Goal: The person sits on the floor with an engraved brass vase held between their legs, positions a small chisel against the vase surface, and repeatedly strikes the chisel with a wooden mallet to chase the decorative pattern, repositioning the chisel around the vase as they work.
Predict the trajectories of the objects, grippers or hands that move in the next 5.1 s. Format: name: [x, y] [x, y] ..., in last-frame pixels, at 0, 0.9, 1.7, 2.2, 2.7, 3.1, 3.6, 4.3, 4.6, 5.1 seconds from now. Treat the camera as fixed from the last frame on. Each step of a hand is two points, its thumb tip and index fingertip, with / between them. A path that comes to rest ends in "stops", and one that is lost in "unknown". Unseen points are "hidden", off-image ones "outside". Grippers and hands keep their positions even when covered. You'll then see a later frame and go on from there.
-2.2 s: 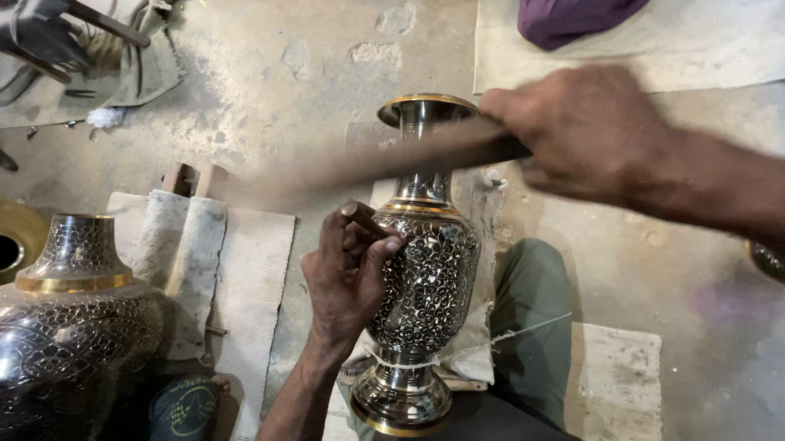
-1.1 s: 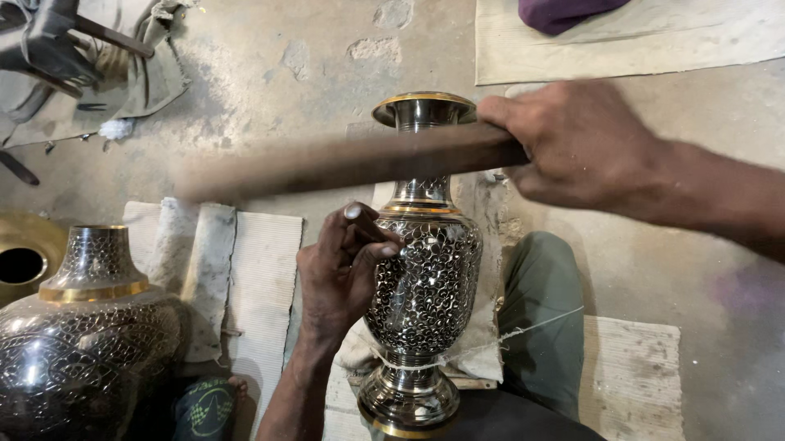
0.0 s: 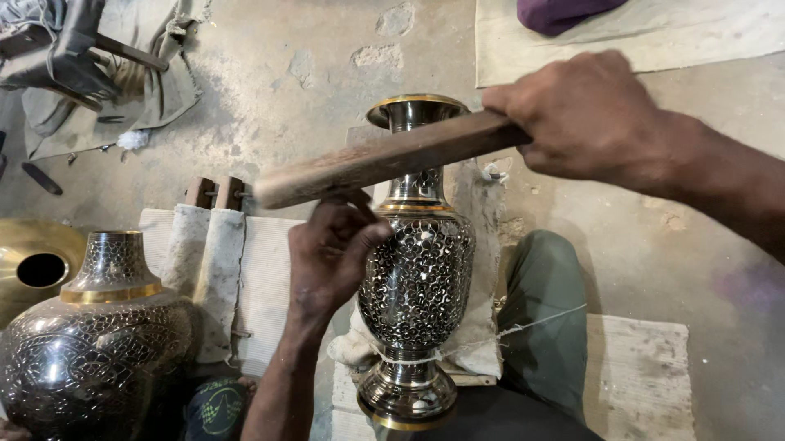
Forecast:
wooden mallet stick: [392, 157] [399, 80] [401, 117] [414, 158] [433, 109] [456, 92] [432, 130] [450, 98] [522, 54] [514, 129]
small chisel: [365, 211] [382, 194] [382, 199] [386, 201] [393, 198] [397, 182] [399, 180] [412, 176] [421, 174] [420, 178]
left hand: [383, 217]/[370, 204] [396, 217]/[385, 182] [394, 219]/[385, 193] [395, 225]/[384, 203] [400, 223]/[393, 196] [408, 211]/[396, 186] [408, 214]/[396, 180] [418, 207]/[411, 177] [420, 206]/[422, 165] [424, 207]/[423, 175]
right hand: [530, 133]/[504, 113] [506, 157]/[492, 127] [514, 157]/[493, 129] [525, 155]/[517, 146] [526, 169]/[517, 142] [526, 161]/[525, 132] [537, 156]/[525, 134] [541, 148]/[543, 122] [524, 158]/[539, 149] [550, 169]/[541, 144]

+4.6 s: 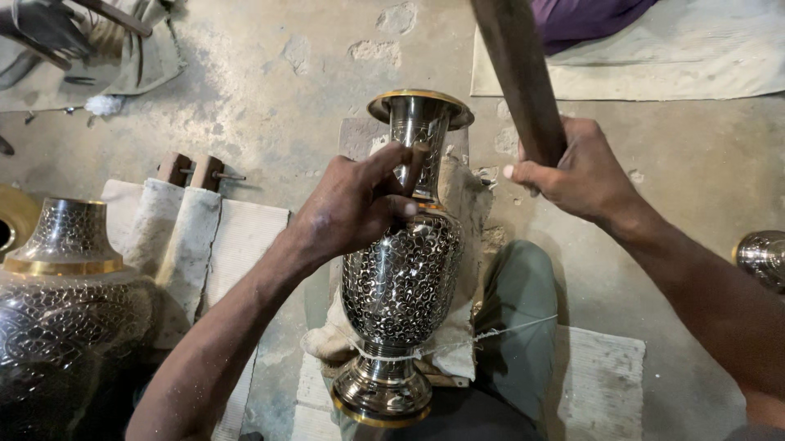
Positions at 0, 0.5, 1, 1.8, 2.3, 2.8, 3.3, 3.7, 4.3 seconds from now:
wooden mallet stick: [521, 67] [505, 140] [465, 124] [477, 125] [493, 100] [528, 78] [473, 123] [533, 84] [504, 90]
small chisel: [413, 173] [412, 176] [414, 179] [422, 177] [428, 165] [423, 164] [424, 158] [430, 160] [430, 163]
left hand: [410, 205]/[416, 164] [413, 206]/[416, 174] [414, 212]/[397, 190] [414, 202]/[408, 188] [420, 197]/[421, 174] [418, 195]/[411, 175] [420, 190]/[421, 166] [425, 198]/[420, 164] [423, 199]/[417, 177]
right hand: [513, 169]/[528, 161] [535, 183]/[529, 157] [528, 180]/[529, 158] [545, 188]/[543, 172] [544, 185]/[549, 175] [531, 184]/[540, 178] [542, 182]/[544, 163] [525, 180]/[537, 175] [533, 182]/[539, 178]

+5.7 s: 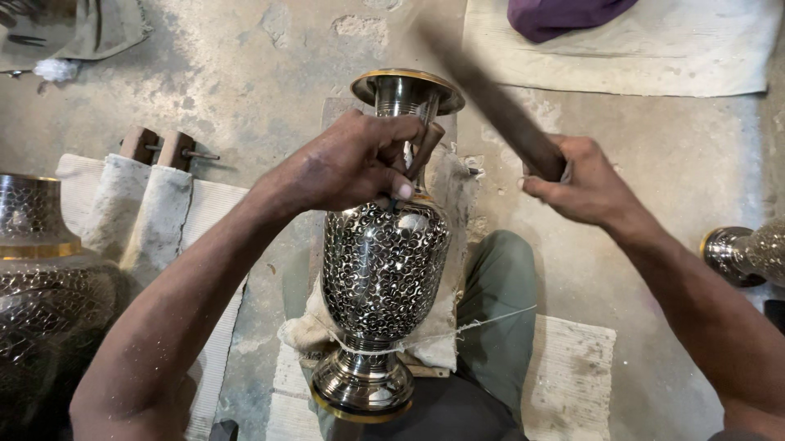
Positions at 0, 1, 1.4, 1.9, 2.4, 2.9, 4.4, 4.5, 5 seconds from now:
wooden mallet stick: [493, 100] [476, 123] [560, 167] [661, 254] [555, 259] [595, 269] [551, 282] [585, 291] [573, 269]
small chisel: [423, 152] [424, 145] [465, 200] [477, 230] [479, 232] [478, 237] [483, 237] [486, 231] [480, 206]
left hand: [412, 185]/[408, 168] [410, 182]/[401, 163] [448, 220]/[479, 193] [462, 244]/[471, 225] [461, 246]/[467, 227] [466, 240]/[467, 233] [472, 243]/[468, 233] [472, 245]/[476, 225] [458, 217]/[468, 208]
right hand: [523, 185]/[533, 180] [527, 187]/[532, 179] [510, 247]/[518, 242] [534, 290]/[544, 279] [541, 291]/[554, 281] [545, 287]/[556, 288] [536, 310]/[545, 307] [526, 309]/[539, 307] [526, 309]/[537, 310]

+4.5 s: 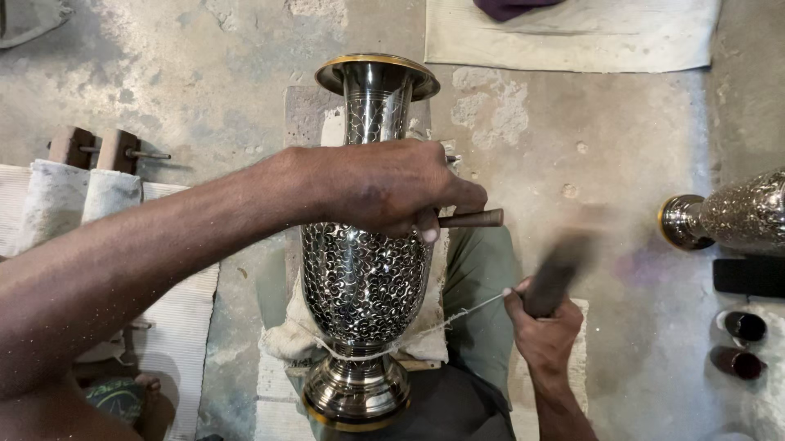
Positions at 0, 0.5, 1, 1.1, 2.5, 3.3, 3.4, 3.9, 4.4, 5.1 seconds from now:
wooden mallet stick: [561, 267] [548, 246] [537, 196] [553, 196] [520, 229] [558, 226] [524, 222] [529, 225] [539, 225] [457, 157]
small chisel: [469, 219] [461, 194] [435, 184] [434, 187] [422, 202] [425, 192] [426, 192] [427, 193] [425, 191] [359, 177]
left hand: [456, 235]/[458, 214] [439, 207]/[449, 197] [420, 212]/[451, 157] [419, 212]/[449, 162] [412, 218]/[424, 194] [410, 213]/[436, 174] [411, 213]/[438, 177] [411, 212]/[443, 177] [407, 213]/[438, 175] [379, 196]/[355, 157]
right hand: [506, 290]/[519, 287] [505, 289]/[516, 289] [515, 261]/[524, 254] [517, 259]/[527, 250] [535, 266]/[542, 255] [537, 264]/[544, 250] [542, 265]/[551, 243] [540, 264]/[549, 246] [533, 263]/[549, 259] [529, 203]/[530, 169]

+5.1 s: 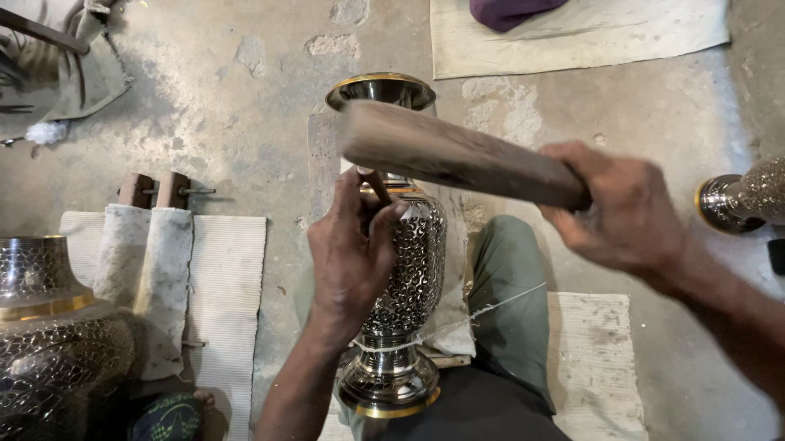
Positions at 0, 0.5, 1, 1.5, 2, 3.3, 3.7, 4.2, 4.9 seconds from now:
wooden mallet stick: [469, 160] [436, 133] [420, 101] [422, 87] [416, 135] [361, 231] [346, 310] [539, 139] [539, 151]
small chisel: [377, 186] [379, 186] [374, 178] [373, 181] [372, 187] [305, 176] [307, 193] [379, 191] [426, 217]
left hand: [396, 202]/[371, 168] [399, 194]/[365, 153] [394, 194]/[371, 157] [394, 200]/[372, 158] [391, 202]/[368, 164] [316, 182]/[307, 168] [318, 203]/[311, 187] [392, 226]/[375, 218] [415, 243]/[428, 220]
right hand: [544, 197]/[540, 164] [565, 121]/[570, 115] [534, 136]/[507, 96] [529, 146]/[517, 114] [533, 129]/[508, 95] [414, 262]/[421, 220] [439, 283]/[425, 250] [494, 235]/[499, 219] [535, 216]/[542, 199]

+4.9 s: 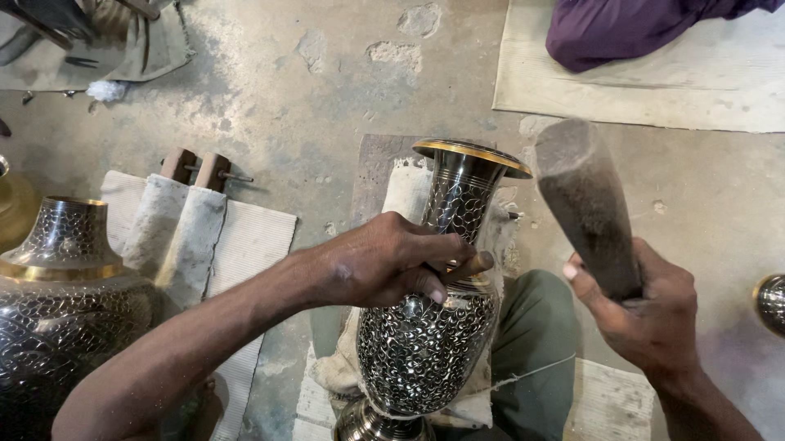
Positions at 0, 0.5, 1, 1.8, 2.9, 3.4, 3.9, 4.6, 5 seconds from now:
wooden mallet stick: [595, 214] [687, 191] [665, 211] [628, 223] [563, 196] [562, 157] [540, 209] [520, 224] [521, 226]
small chisel: [466, 269] [465, 275] [462, 278] [460, 280] [445, 239] [449, 242] [450, 249] stops
left hand: [450, 295]/[468, 273] [442, 303]/[470, 269] [441, 296]/[466, 272] [442, 307]/[463, 277] [436, 276]/[449, 229] [436, 281]/[448, 238] [440, 289]/[452, 247] [440, 289]/[456, 256] [438, 285]/[451, 262]
right hand: [577, 281]/[588, 264] [581, 272]/[590, 254] [575, 273]/[587, 255] [581, 278]/[579, 258] [583, 264]/[583, 242] [566, 258]/[563, 226] [576, 251]/[570, 232] [583, 253]/[581, 227] [587, 257]/[584, 230]

